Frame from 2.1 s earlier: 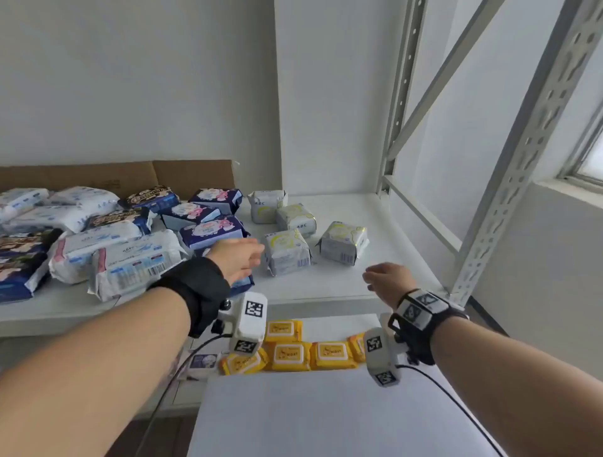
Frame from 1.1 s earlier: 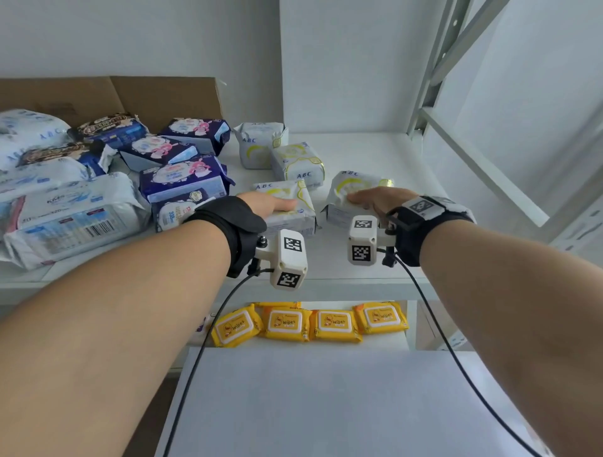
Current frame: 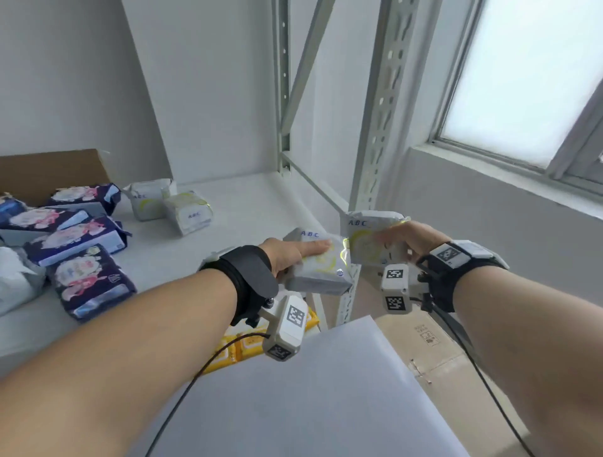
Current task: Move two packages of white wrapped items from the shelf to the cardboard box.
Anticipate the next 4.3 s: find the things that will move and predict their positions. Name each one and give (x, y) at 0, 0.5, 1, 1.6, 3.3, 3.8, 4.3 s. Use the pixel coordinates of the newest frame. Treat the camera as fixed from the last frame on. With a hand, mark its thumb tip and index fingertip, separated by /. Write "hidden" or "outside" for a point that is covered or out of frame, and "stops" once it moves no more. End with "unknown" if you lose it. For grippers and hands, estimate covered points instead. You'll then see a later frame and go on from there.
small white ABC pack: (319, 261) (400, 311) (407, 313) (409, 316) hidden hidden hidden
small white ABC pack: (375, 237) (447, 297) (427, 345) (420, 343) hidden hidden hidden
left hand: (331, 245)/(309, 259) (411, 316)/(378, 307) (412, 326)/(392, 307) (402, 327)/(391, 313) (101, 186)/(96, 186) (143, 204)/(137, 193) (158, 201)/(142, 189)
right hand: (372, 244)/(373, 238) (455, 308)/(456, 288) (448, 357)/(434, 332) (438, 346)/(429, 325) (191, 207)/(201, 221) (172, 203)/(185, 216) (159, 203)/(183, 215)

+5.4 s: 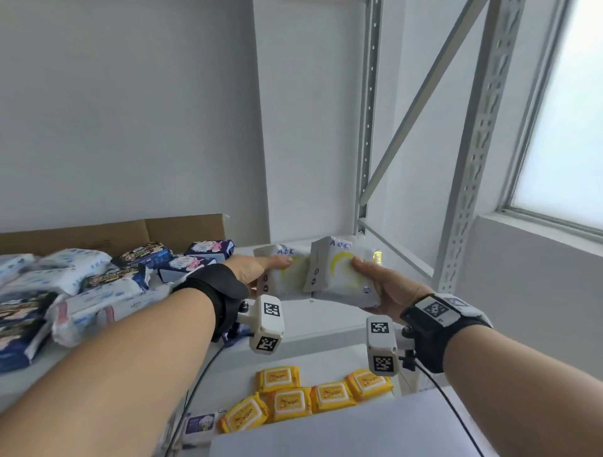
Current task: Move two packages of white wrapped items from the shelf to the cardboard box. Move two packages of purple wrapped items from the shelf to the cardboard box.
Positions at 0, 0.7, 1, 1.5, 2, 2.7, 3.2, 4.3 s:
small white ABC pack: (285, 270) (428, 333) (510, 371) (571, 442) (569, 454) outside hidden hidden
small white ABC pack: (343, 271) (481, 342) (553, 392) outside outside hidden hidden hidden
left hand: (296, 264)/(280, 269) (425, 329)/(409, 317) (507, 377)/(485, 364) outside/(536, 434) outside/(529, 435) (516, 421)/(500, 402) (281, 347)/(274, 327) (179, 279)/(174, 281)
right hand: (354, 260)/(345, 269) (510, 353)/(476, 327) (589, 414)/(550, 380) outside outside (551, 423)/(524, 394) (316, 350)/(320, 316) (222, 313)/(250, 319)

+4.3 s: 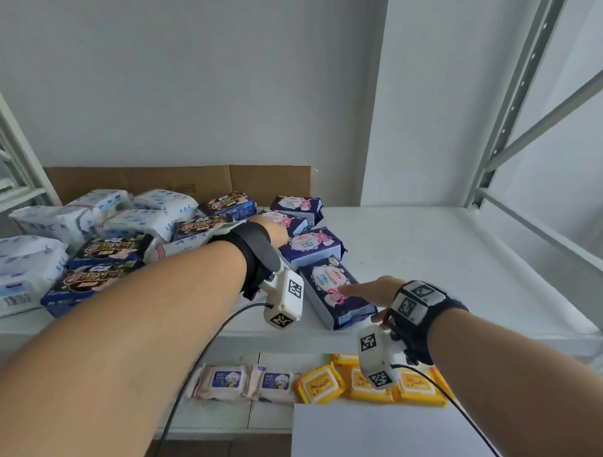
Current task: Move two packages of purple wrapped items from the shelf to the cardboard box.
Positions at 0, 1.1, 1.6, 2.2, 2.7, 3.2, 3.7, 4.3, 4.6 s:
purple pack with pink cartoon: (312, 246) (321, 250) (340, 239) (434, 295) (526, 382) (540, 409) (534, 414) (531, 418) (531, 418)
purple pack with pink cartoon: (334, 291) (347, 279) (390, 276) (557, 376) outside outside outside outside outside
left hand: (286, 244)/(277, 245) (309, 256)/(289, 241) (341, 239)/(321, 224) (466, 317)/(433, 289) (595, 433)/(549, 390) (593, 440)/(542, 399) (573, 442)/(537, 406) (583, 429)/(555, 396) (544, 371)/(542, 355)
right hand: (335, 292)/(361, 302) (359, 294)/(375, 271) (412, 292)/(406, 271) (598, 392)/(561, 344) outside outside outside outside (573, 390)/(554, 359)

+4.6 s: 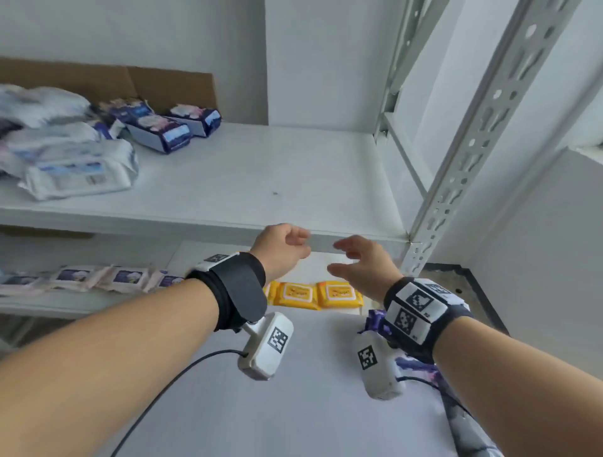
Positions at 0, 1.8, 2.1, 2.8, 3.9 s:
purple pack with pink cartoon: (193, 119) (193, 119) (193, 119) (198, 118) (139, 49)
purple pack with pink cartoon: (157, 132) (157, 132) (157, 132) (162, 138) (140, 83)
left hand: (309, 250)/(310, 237) (70, 79)/(86, 89) unknown
right hand: (328, 267)/(331, 245) (115, 93)/(144, 112) (150, 101)/(173, 115) (156, 127)/(175, 139) (130, 71)/(156, 86)

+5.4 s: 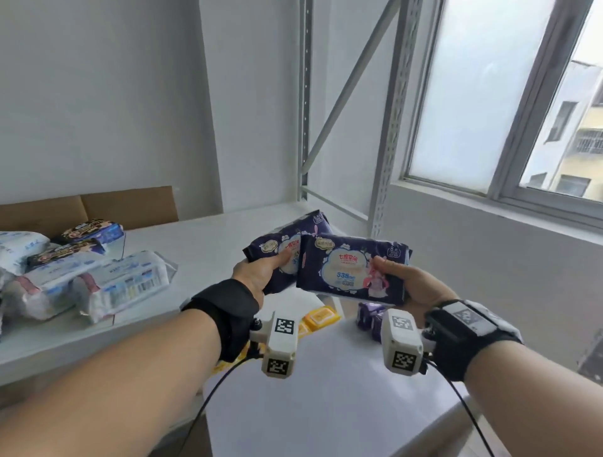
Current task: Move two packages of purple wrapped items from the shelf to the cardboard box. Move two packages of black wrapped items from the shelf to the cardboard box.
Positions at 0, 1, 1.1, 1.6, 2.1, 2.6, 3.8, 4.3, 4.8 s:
purple pack with pink cartoon: (285, 249) (379, 253) (389, 259) (417, 300) (414, 324) (417, 323) hidden hidden hidden
purple pack with pink cartoon: (353, 269) (427, 257) (434, 266) (440, 318) (429, 347) (429, 349) hidden hidden hidden
left hand: (293, 253)/(279, 255) (376, 252)/(364, 257) (386, 266)/(373, 267) (411, 317)/(395, 309) (414, 340)/(396, 334) (412, 340)/(401, 335) (115, 335)/(100, 335) (25, 325)/(7, 336) unknown
right hand: (373, 263)/(357, 266) (435, 257)/(423, 259) (442, 267)/(432, 263) (457, 318)/(437, 303) (446, 350)/(433, 334) (445, 352)/(426, 336) (200, 297)/(207, 290) (146, 280)/(155, 280) (5, 305)/(21, 304)

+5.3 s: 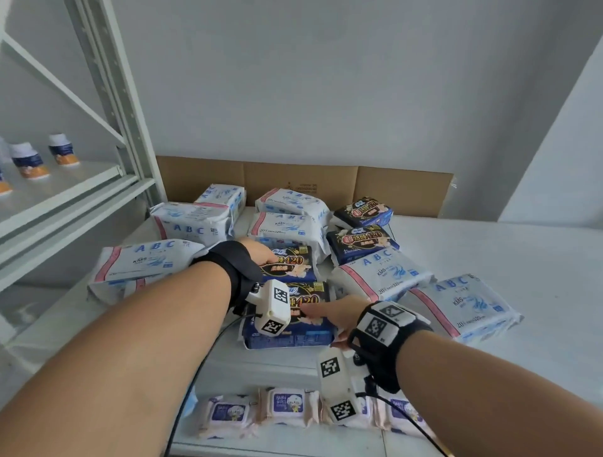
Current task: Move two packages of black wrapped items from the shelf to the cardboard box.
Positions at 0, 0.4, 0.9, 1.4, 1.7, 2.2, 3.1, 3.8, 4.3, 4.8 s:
black and gold pack: (288, 264) (294, 264) (297, 263) (294, 245) (295, 211) (446, 204) outside outside outside outside
black and gold pack: (294, 314) (292, 315) (296, 310) (310, 297) (335, 270) (521, 276) outside outside outside outside
left hand: (272, 252)/(258, 252) (288, 268)/(272, 262) (290, 274)/(275, 269) (296, 251)/(263, 248) (291, 209)/(278, 219) (433, 204)/(408, 222) outside outside outside outside
right hand: (295, 307)/(319, 322) (296, 311)/(310, 322) (291, 314)/(311, 317) (310, 296)/(324, 298) (355, 279)/(352, 267) (557, 303)/(531, 272) outside outside outside outside

